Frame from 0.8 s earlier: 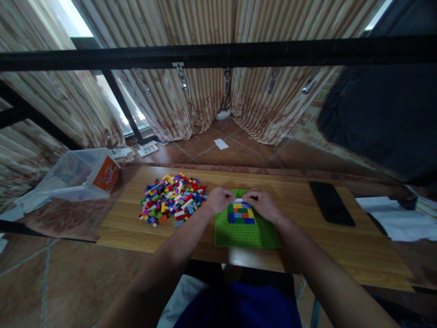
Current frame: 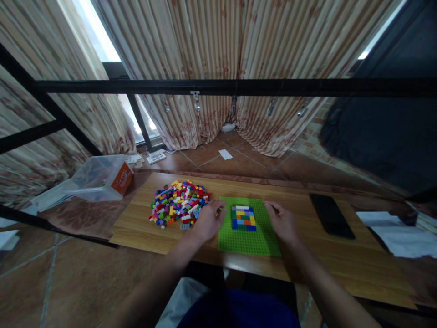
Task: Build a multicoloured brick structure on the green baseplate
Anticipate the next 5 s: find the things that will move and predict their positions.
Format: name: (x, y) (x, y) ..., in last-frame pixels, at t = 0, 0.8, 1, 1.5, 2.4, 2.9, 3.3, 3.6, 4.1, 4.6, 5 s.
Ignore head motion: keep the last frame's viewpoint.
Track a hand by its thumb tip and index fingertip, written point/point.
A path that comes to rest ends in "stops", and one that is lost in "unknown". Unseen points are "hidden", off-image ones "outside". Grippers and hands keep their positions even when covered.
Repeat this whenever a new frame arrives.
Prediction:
grey brick: hidden (185, 227) (185, 227) (187, 229) (236, 229) (240, 209) stops
left hand: (225, 212)/(229, 209) (183, 233)/(186, 226) (185, 230)/(187, 226) (186, 232)/(188, 231) (234, 232)/(237, 224) (231, 207)/(233, 200) (235, 206)/(240, 199) (234, 203)/(240, 200) (238, 205)/(241, 200) (241, 208)/(243, 201) (239, 210)/(243, 202)
right hand: (266, 205)/(260, 205) (242, 252)/(238, 245) (242, 250)/(240, 245) (239, 246)/(237, 241) (241, 232)/(236, 231) (247, 210)/(244, 209) (247, 209)/(245, 207) (253, 207)/(250, 203) (248, 205)/(248, 202) (245, 205)/(246, 204) (245, 206)/(244, 206)

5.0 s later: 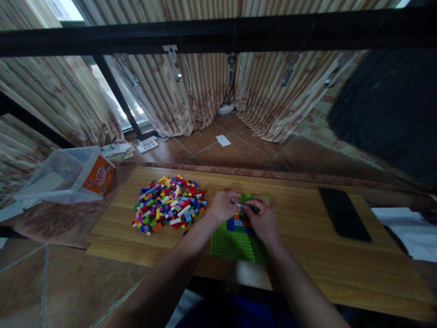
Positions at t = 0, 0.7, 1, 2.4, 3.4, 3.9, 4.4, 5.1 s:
yellow brick: (209, 217) (209, 217) (209, 217) (209, 217) (209, 217) (209, 217) (209, 215) (248, 199)
left hand: (238, 209)/(242, 200) (215, 223)/(222, 215) (191, 254)/(198, 247) (188, 243)/(194, 239) (208, 209)/(215, 210) (199, 196)/(205, 195) (205, 198)/(210, 197) (218, 204)/(224, 202)
right hand: (244, 205)/(244, 205) (271, 207)/(264, 205) (288, 246)/(285, 236) (286, 242)/(286, 231) (296, 232)/(290, 225) (213, 216)/(204, 210) (213, 220)/(207, 215) (248, 204)/(251, 196)

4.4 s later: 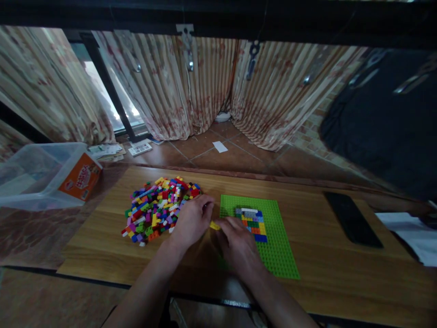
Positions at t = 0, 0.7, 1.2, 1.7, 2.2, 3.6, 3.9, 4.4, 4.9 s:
yellow brick: (214, 225) (259, 207) (249, 211) (249, 209) (233, 219) (210, 230) (210, 230) (210, 230) (204, 207)
dark green brick: (203, 231) (203, 231) (203, 231) (203, 231) (203, 231) (271, 210) (268, 215) (274, 210) (211, 237)
left hand: (211, 205)/(216, 204) (225, 213)/(232, 211) (229, 217)/(236, 210) (227, 215)/(234, 210) (205, 200)/(211, 196) (199, 205)/(206, 204) (202, 204)/(207, 203) (204, 232)/(218, 231) (203, 212)/(209, 209)
right hand: (220, 232)/(212, 226) (261, 213)/(262, 203) (251, 216)/(251, 207) (254, 215)/(250, 208) (237, 224)/(234, 216) (266, 215)/(267, 204) (269, 220)/(263, 206) (271, 215)/(268, 201) (210, 245)/(207, 228)

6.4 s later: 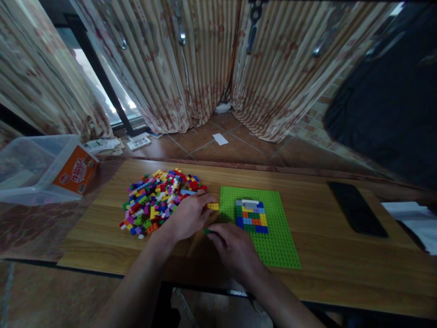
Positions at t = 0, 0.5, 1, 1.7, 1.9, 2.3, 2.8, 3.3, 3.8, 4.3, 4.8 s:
dark green brick: (208, 231) (246, 206) (274, 207) (263, 206) stops
right hand: (212, 234)/(206, 233) (255, 202)/(248, 204) (277, 201)/(270, 203) (262, 200)/(259, 199) (261, 199)/(259, 199) (259, 200)/(258, 197) (260, 201)/(256, 199) (261, 209)/(257, 201) (261, 209)/(257, 203) (275, 194)/(270, 194) (266, 197)/(261, 198)

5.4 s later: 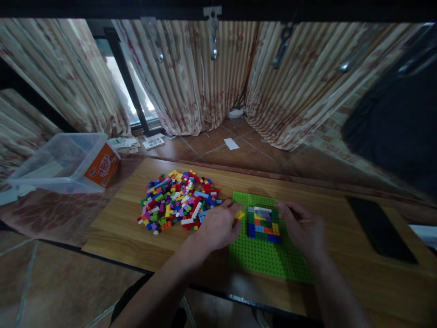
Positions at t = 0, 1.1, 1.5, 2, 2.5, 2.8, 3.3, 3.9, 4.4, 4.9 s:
yellow brick: (240, 215) (253, 212) stops
left hand: (236, 221)/(242, 212) (256, 223)/(255, 206) (242, 211)/(250, 204) (243, 213)/(250, 207) (243, 216)/(251, 212) (243, 216)/(250, 213) (242, 214)/(249, 206) (206, 182)/(210, 174) (197, 180)/(200, 173) (197, 183)/(202, 178)
right hand: (279, 205)/(274, 205) (277, 207)/(272, 207) (263, 211)/(258, 205) (253, 213)/(249, 205) (252, 213)/(249, 206) (253, 214)/(249, 205) (318, 198)/(302, 196) (260, 211)/(254, 208) (222, 221)/(215, 214) (216, 220)/(212, 220)

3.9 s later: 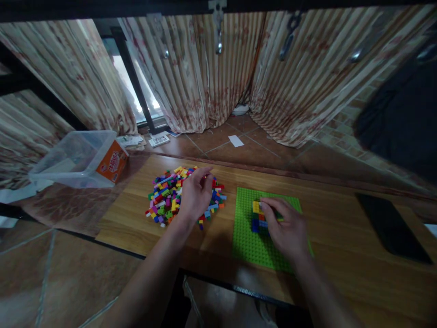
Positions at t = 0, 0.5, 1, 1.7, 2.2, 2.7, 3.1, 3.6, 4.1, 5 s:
small orange brick: (221, 206) (221, 206) (221, 206) (221, 206) (223, 198) (224, 202) (225, 205) (225, 209) (242, 194) (287, 203)
left hand: (210, 177)/(214, 169) (201, 175)/(205, 168) (202, 178)/(206, 173) (204, 203)/(210, 200) (202, 198)/(215, 197) (202, 202)/(215, 203) (202, 196)/(212, 197) (205, 193)/(214, 193) (209, 193)/(215, 196) (217, 193)/(223, 196)
right hand: (264, 206)/(258, 202) (226, 215)/(219, 208) (220, 214)/(216, 215) (223, 210)/(219, 208) (226, 210)/(221, 201) (221, 208)/(219, 204) (225, 208)/(221, 208) (226, 211)/(224, 210) (244, 201)/(239, 195) (285, 208)/(285, 201)

